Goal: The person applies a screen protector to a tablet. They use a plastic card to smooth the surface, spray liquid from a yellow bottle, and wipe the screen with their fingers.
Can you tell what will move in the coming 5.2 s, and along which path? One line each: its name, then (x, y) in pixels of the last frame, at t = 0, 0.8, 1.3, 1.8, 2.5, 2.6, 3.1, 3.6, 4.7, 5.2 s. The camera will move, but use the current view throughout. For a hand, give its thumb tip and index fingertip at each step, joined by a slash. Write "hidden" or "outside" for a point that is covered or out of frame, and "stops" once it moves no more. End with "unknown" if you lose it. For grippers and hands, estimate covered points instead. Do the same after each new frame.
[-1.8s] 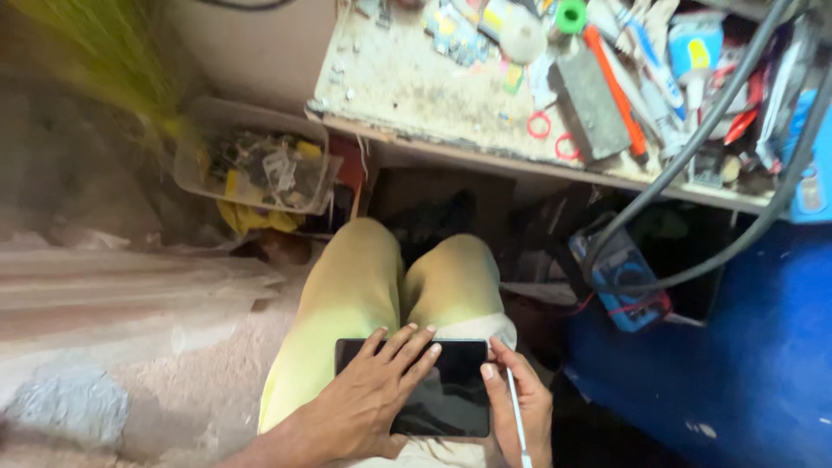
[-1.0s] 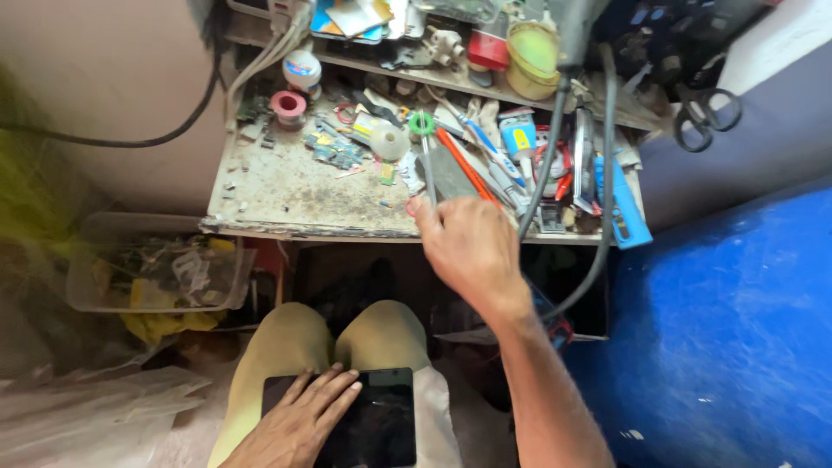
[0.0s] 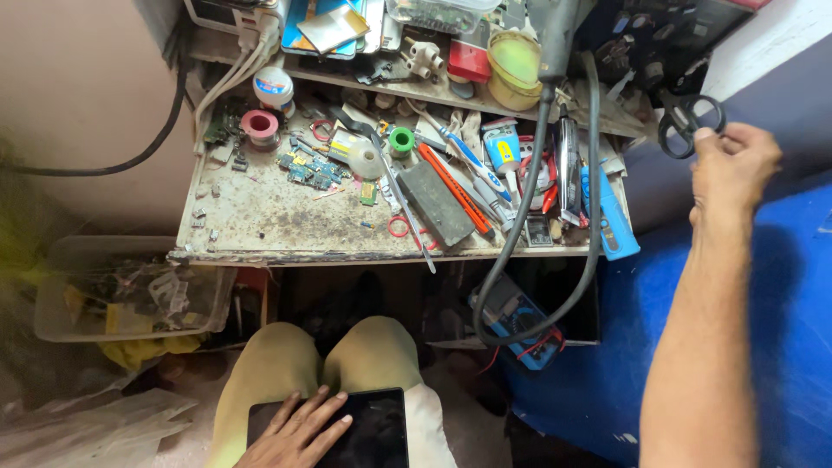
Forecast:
black tablet: (328, 441) (337, 436) (338, 451) (339, 458) outside stops
dark printed plastic card: hidden hidden hidden hidden (467, 383) (459, 387) (444, 398) (453, 377) (435, 378) (441, 384)
left hand: (330, 455)/(346, 414) outside/(344, 412) outside/(341, 404) outside/(345, 422) outside/(356, 459) outside/(357, 459) outside/(357, 457) outside/(356, 449) outside/(354, 437) outside/(350, 449)
right hand: (711, 138)/(732, 121) (653, 136)/(644, 114) unknown

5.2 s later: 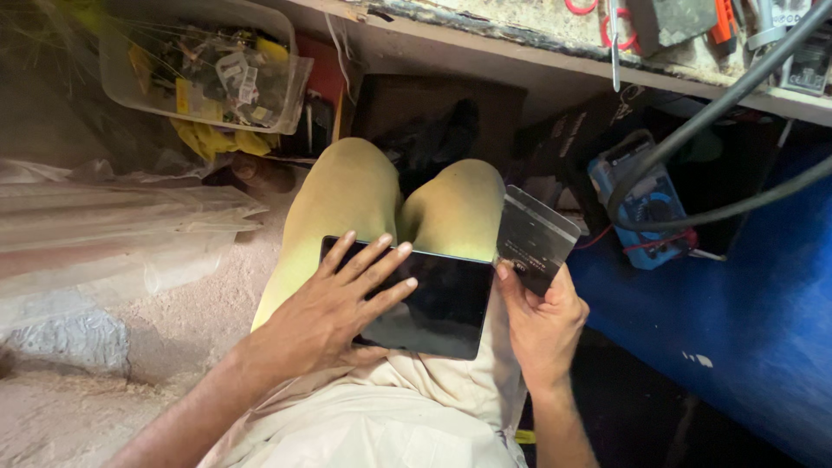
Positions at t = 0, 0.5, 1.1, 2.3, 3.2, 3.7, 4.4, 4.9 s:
black tablet: (403, 300) (401, 297) (398, 293) (394, 289) stops
dark printed plastic card: (536, 239) (492, 259) (464, 263) (475, 228) (426, 221) (418, 225) (414, 233) (397, 237)
left hand: (387, 361)/(414, 278) (390, 357)/(412, 297) stops
right hand: (500, 266)/(514, 255) (495, 263)/(497, 247) (499, 266)/(488, 247) (485, 259)/(489, 252) (453, 247)/(462, 246) (450, 247)/(452, 240) (454, 252)/(460, 241) (444, 245)/(444, 240)

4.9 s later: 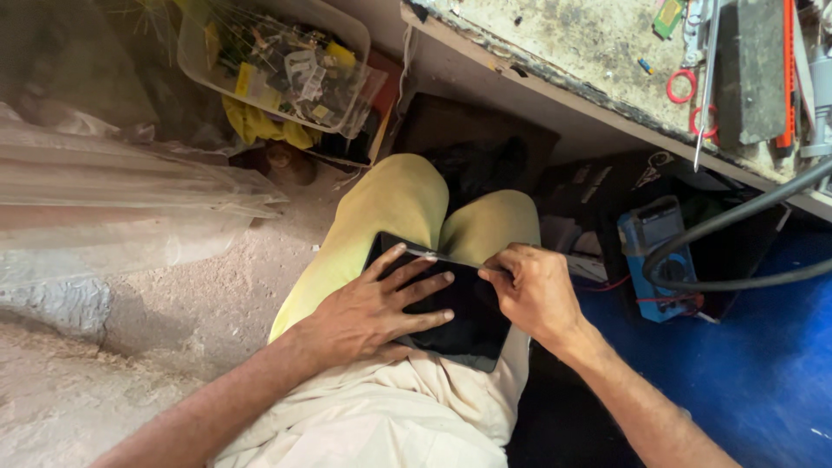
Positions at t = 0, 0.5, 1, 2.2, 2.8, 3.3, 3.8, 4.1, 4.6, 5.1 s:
black tablet: (434, 302) (435, 301) (438, 304) (441, 308) (408, 312) (406, 321) (401, 320) (397, 318) (401, 325) (400, 326)
dark printed plastic card: (442, 257) (425, 263) (371, 236) (425, 200) (446, 209) (450, 240) (477, 306) (482, 339) (563, 363) (541, 354)
left hand: (418, 362)/(452, 318) (411, 367)/(452, 319) (414, 360)/(453, 321) (398, 366)/(451, 327) (386, 324)/(418, 247) (415, 283)/(426, 247) (410, 280)/(425, 245) (405, 276)/(419, 242) (397, 279)/(407, 243) (395, 276)/(404, 242)
right hand: (486, 273)/(487, 268) (483, 274)/(470, 265) (418, 242)/(416, 238) (433, 251)/(441, 243) (433, 260)/(448, 261) (439, 285)/(454, 276) (462, 348)/(472, 349) (465, 376)/(477, 376) (499, 384)/(496, 382) (483, 377)/(481, 377)

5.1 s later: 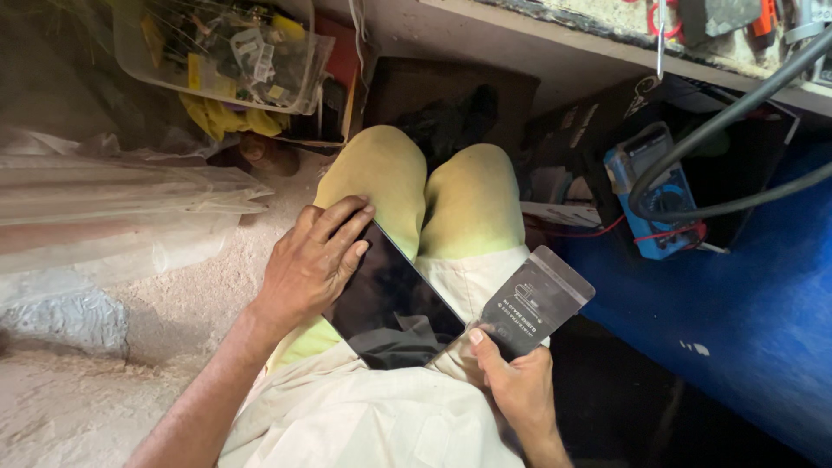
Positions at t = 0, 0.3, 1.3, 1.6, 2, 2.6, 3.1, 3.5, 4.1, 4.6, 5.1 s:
dark printed plastic card: (533, 304) (514, 305) (490, 299) (474, 288) (475, 311) (474, 273) (489, 274) (509, 277) (541, 291) (550, 319) (554, 316)
left hand: (367, 247)/(370, 210) (366, 247)/(371, 209) (358, 247)/(360, 212) (353, 243)/(358, 210) (354, 245)/(358, 210) (354, 245)/(358, 210) (351, 250)/(362, 209) (349, 252)/(361, 207) (335, 251)/(336, 211) (445, 319)/(448, 267) (483, 316)/(487, 313)
right hand: (476, 335)/(475, 336) (471, 331)/(475, 326) (468, 317)/(474, 316) (468, 307)/(479, 308) (467, 308)/(473, 304) (462, 302)/(466, 296) (463, 306)/(467, 299) (468, 309)/(472, 303) (522, 327)/(530, 320) (585, 335)/(569, 324) (506, 339)/(498, 334)

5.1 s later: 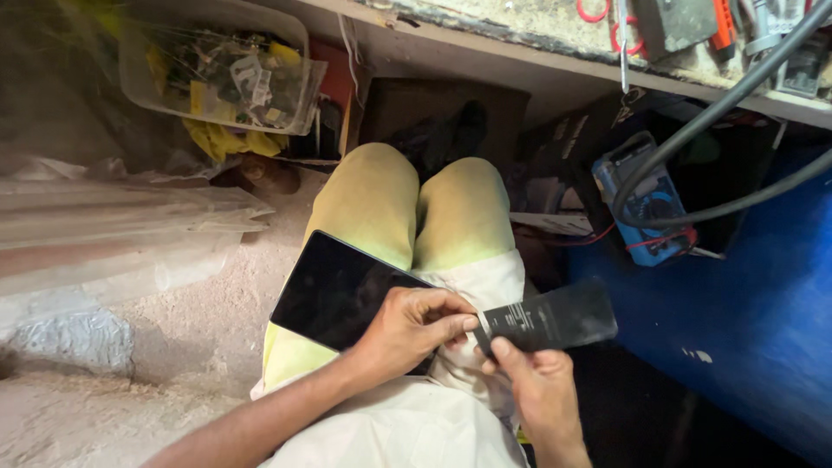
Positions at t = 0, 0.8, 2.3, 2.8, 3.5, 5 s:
black tablet: (364, 304) (420, 293) (416, 290) (412, 288) (407, 286) (403, 279)
dark printed plastic card: (546, 320) (540, 280) (518, 291) (514, 283) (473, 293) (436, 256)
left hand: (473, 321)/(477, 318) (404, 349)/(435, 257) (397, 351)/(428, 257) (394, 351)/(427, 258) (395, 349)/(421, 258) (393, 344)/(411, 256)
right hand: (499, 344)/(492, 339) (513, 301)/(513, 297) (506, 300)/(515, 292) (498, 299)/(507, 301) (502, 308)/(499, 282) (466, 267)/(462, 252)

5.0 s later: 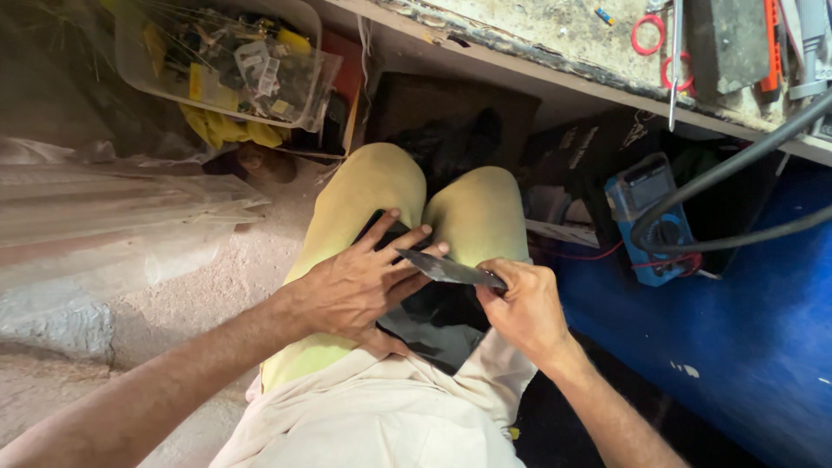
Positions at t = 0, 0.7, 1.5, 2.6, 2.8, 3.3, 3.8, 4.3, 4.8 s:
black tablet: (419, 294) (415, 298) (424, 299) (427, 312) stops
dark printed plastic card: (451, 270) (384, 221) (380, 194) (451, 249) (465, 255) (509, 308) (597, 336) (586, 320) (586, 327)
left hand: (405, 360)/(426, 269) (402, 361)/(422, 275) (403, 358)/(433, 279) (389, 376)/(436, 278) (390, 377)/(439, 279) (389, 379)/(432, 275) (407, 387)/(437, 280) (425, 397)/(468, 293) (426, 398)/(467, 297)
right hand: (481, 284)/(478, 269) (421, 230)/(425, 233) (410, 223)/(418, 220) (469, 289)/(480, 288) (475, 293)/(483, 291) (508, 345)/(514, 341) (537, 363)/(524, 365) (524, 339)/(516, 336) (524, 341)/(517, 337)

